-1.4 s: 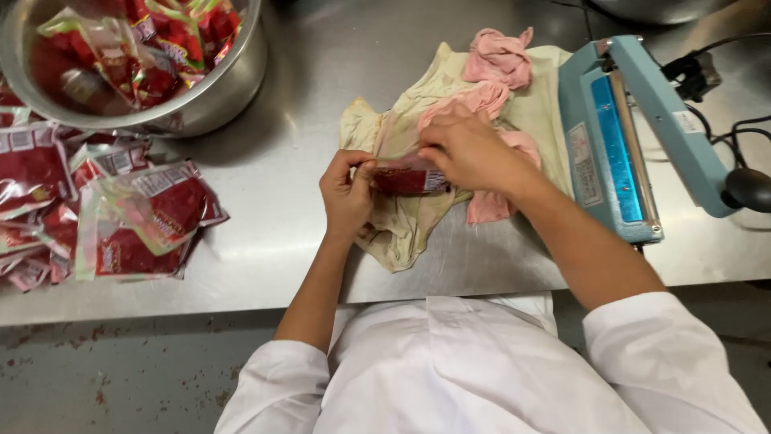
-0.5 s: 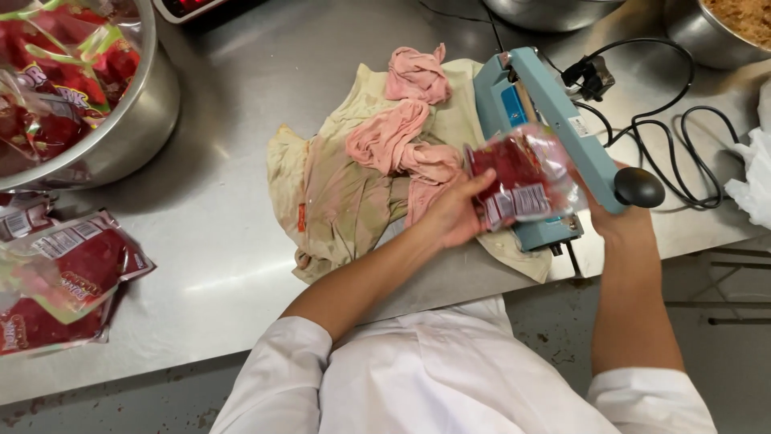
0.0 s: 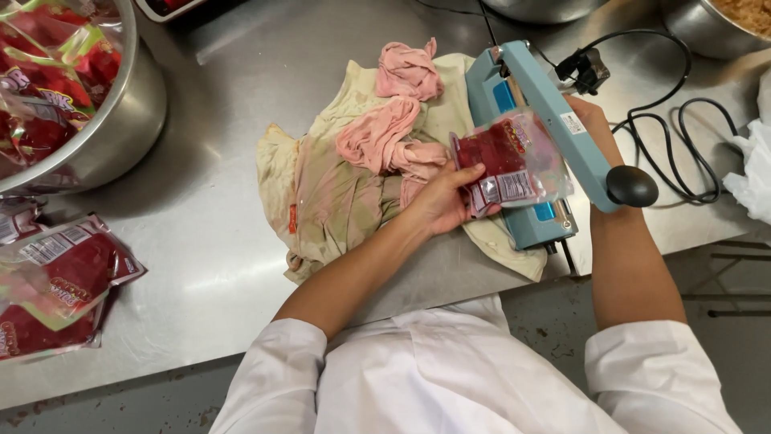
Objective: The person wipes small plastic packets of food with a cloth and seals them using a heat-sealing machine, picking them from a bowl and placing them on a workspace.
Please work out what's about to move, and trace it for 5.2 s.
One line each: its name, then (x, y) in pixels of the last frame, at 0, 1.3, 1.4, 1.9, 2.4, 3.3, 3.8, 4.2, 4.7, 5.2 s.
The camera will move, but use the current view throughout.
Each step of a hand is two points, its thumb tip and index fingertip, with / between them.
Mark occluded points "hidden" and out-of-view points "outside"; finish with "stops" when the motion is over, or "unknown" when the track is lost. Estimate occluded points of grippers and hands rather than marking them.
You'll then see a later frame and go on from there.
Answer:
red food packet: (511, 163) (499, 141) (499, 143) (492, 142) (491, 143) (491, 143) (492, 139) (494, 142) (342, 104) (337, 184)
large pink cloth: (388, 142) (388, 142) (388, 142) (388, 142) (388, 142) (388, 142) (388, 142) (388, 142) (388, 142) (438, 150)
left hand: (489, 163)/(483, 155) (479, 149)/(476, 136) (479, 150)/(477, 135) (478, 152)/(474, 145) (477, 153)/(473, 147) (477, 154)/(472, 144) (478, 147)/(475, 125) (488, 148)/(477, 131) (324, 120)/(321, 83) (302, 161)/(273, 130)
right hand: (527, 122)/(532, 117) (587, 150)/(607, 127) (578, 165)/(589, 155) (577, 195)/(574, 181) (575, 196)/(571, 185) (581, 195)/(570, 197) (578, 196)/(569, 198) (582, 194)/(571, 194) (460, 189)/(443, 171) (450, 115)/(479, 99)

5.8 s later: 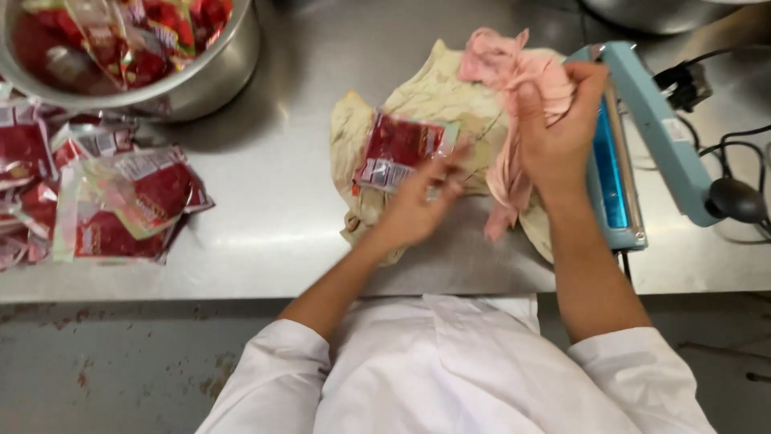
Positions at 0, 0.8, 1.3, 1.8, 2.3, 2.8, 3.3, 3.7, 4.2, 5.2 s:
red food packet: (404, 154) (410, 133) (390, 170) (395, 145) (394, 156) (395, 152) (394, 148) (391, 149) (390, 151) (342, 156)
large pink cloth: (526, 121) (410, 155) (418, 131) (409, 144) (460, 151) (492, 162) (487, 164) (482, 168) (482, 164) (493, 172)
left hand: (465, 187)/(467, 153) (347, 183)/(353, 188) (351, 180)/(352, 186) (349, 180)/(350, 187) (348, 178)/(349, 185) (424, 206)/(411, 192) (409, 195)/(407, 198) (406, 189)/(404, 195) (406, 207)/(405, 207) (287, 122)/(288, 126)
right hand: (526, 87)/(563, 68) (380, 192)/(370, 178) (407, 164)/(389, 135) (387, 182)/(376, 171) (442, 181)/(433, 167) (460, 197)/(452, 176) (461, 190)/(450, 167) (439, 188)/(432, 166) (442, 170)/(439, 156) (474, 170)/(480, 154)

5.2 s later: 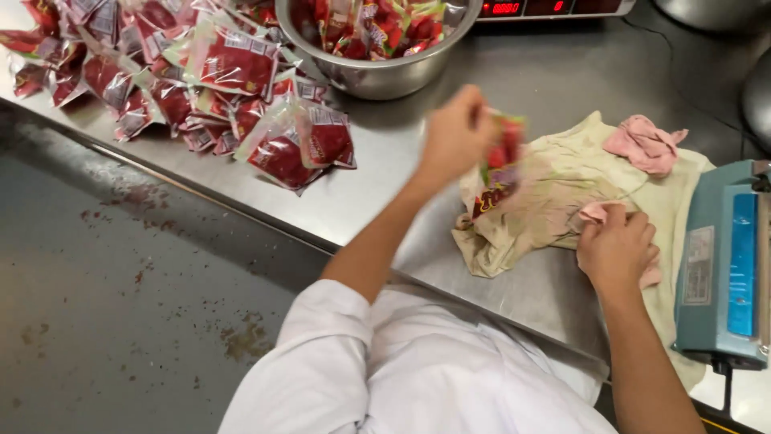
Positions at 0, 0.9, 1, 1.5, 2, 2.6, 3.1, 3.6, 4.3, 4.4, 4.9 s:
red food packet: (498, 163) (357, 127) stops
large pink cloth: (614, 235) (580, 259) stops
small pink cloth: (644, 145) (644, 145) (644, 145) (644, 145) (650, 166) (702, 154) (680, 155) stops
stained pale yellow cloth: (566, 193) (571, 185) (571, 186) (579, 216) (586, 211) (599, 215) (602, 191) (582, 190) (548, 212) (545, 205) (562, 207)
blue heat sealer: (730, 265) (730, 260) (727, 261) (739, 258) stops
left hand: (487, 114)/(483, 119) (633, 218)/(641, 215) (645, 224)/(665, 217) (576, 209)/(574, 209) (634, 169)/(639, 164) (690, 147)/(711, 118) (697, 88)/(705, 79) (615, 103)/(623, 100) (542, 144)/(509, 111) (528, 176)/(520, 134) (603, 128)/(586, 112)
right hand: (597, 226)/(609, 214) (687, 325)/outside (685, 322)/(767, 348) (701, 320)/(767, 349) (663, 335)/(668, 321) (614, 302)/(612, 286) (634, 283)/(653, 282) (634, 292)/(642, 305) (519, 319)/(507, 318) (507, 319)/(496, 319) (515, 290)/(505, 279)

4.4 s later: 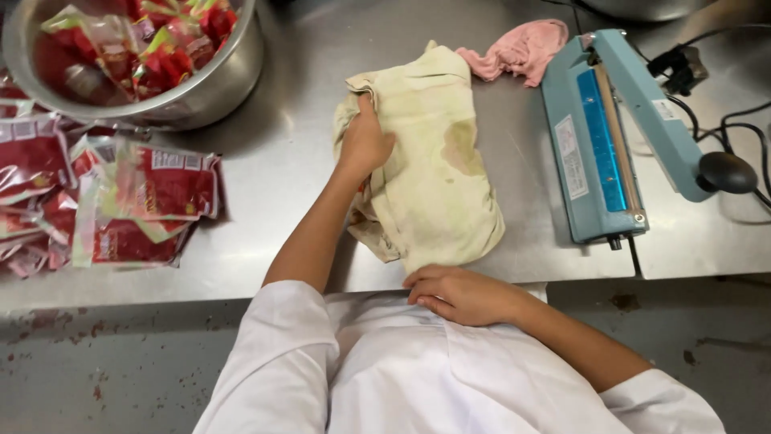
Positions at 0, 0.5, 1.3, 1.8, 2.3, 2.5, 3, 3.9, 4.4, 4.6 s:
large pink cloth: (465, 207) (465, 207) (625, 221) (558, 107) (531, 140) stops
stained pale yellow cloth: (422, 159) (436, 156) (434, 150) (425, 165) (430, 166) (430, 168) (432, 170) (437, 177) stops
left hand: (394, 136)/(368, 97) (437, 59)/(418, 46) (394, 113)/(390, 66) (427, 293)/(424, 289) (444, 141)/(436, 103) (446, 180)/(426, 126) (456, 208)/(416, 150) (178, 37)/(163, 33) (173, 42)/(158, 35) (170, 41)/(161, 37)
right hand: (420, 301)/(412, 305) (413, 272)/(402, 265) (663, 233)/(590, 218) (566, 136)/(585, 73) (457, 232)/(472, 190) (451, 165)/(448, 145) (406, 132)/(416, 100) (403, 129)/(414, 92) stops

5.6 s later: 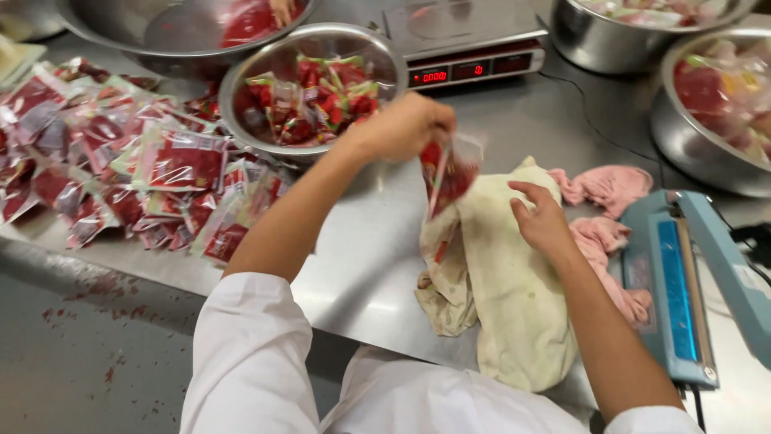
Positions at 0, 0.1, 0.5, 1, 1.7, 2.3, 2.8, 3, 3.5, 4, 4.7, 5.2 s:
red food packet: (449, 172) (474, 221) (496, 268) (503, 259) (512, 248) (505, 252) (508, 250) (509, 247) hidden hidden hidden hidden
large pink cloth: (602, 259) (602, 259) (602, 259) (602, 259) (602, 259) (602, 259) (592, 265) (619, 248) (462, 271) (490, 275) (501, 262) (478, 267)
left hand: (444, 138)/(450, 136) (481, 185)/(487, 186) (495, 244)/(494, 244) (488, 259)/(462, 232) (473, 230)/(474, 237) (469, 234)/(471, 238) (471, 227)/(473, 228) (476, 222)/(471, 233) (472, 238)/(472, 237) (485, 238)/(482, 236) (478, 238)/(481, 236) (478, 248)/(477, 243)
right hand: (513, 201)/(510, 183) (512, 224)/(503, 199) (517, 265)/(517, 257) (533, 258)/(539, 257) (554, 254)/(552, 258) (548, 251)/(543, 262) (599, 251)/(611, 248) (688, 251)/(693, 251) (455, 270)/(458, 202) (517, 264)/(517, 244) (531, 233)/(513, 195) (473, 274)/(468, 221)

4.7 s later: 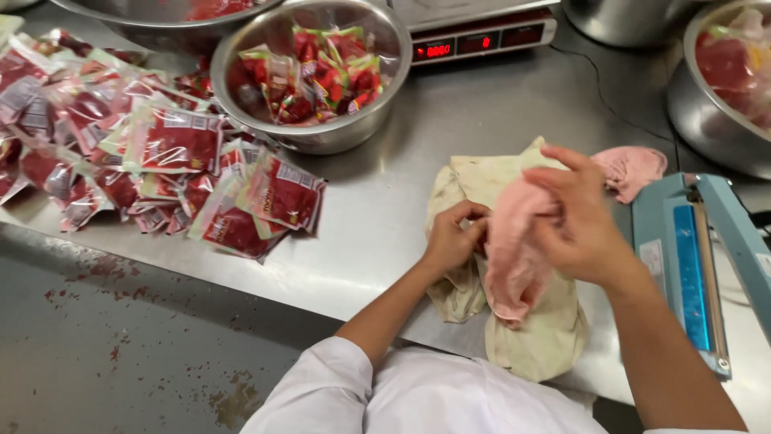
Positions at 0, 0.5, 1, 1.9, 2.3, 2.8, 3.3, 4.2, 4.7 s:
large pink cloth: (518, 247) (489, 252) (499, 259) (575, 265) (623, 260) (623, 260) (586, 264) (525, 286) (606, 248)
right hand: (548, 216)/(530, 176) (482, 258)/(478, 203) (488, 251)/(476, 196) (609, 234)/(601, 231) (600, 238)/(698, 175) (534, 252)/(532, 235) (602, 232)/(617, 220) (498, 252)/(501, 232) (633, 222)/(645, 190)

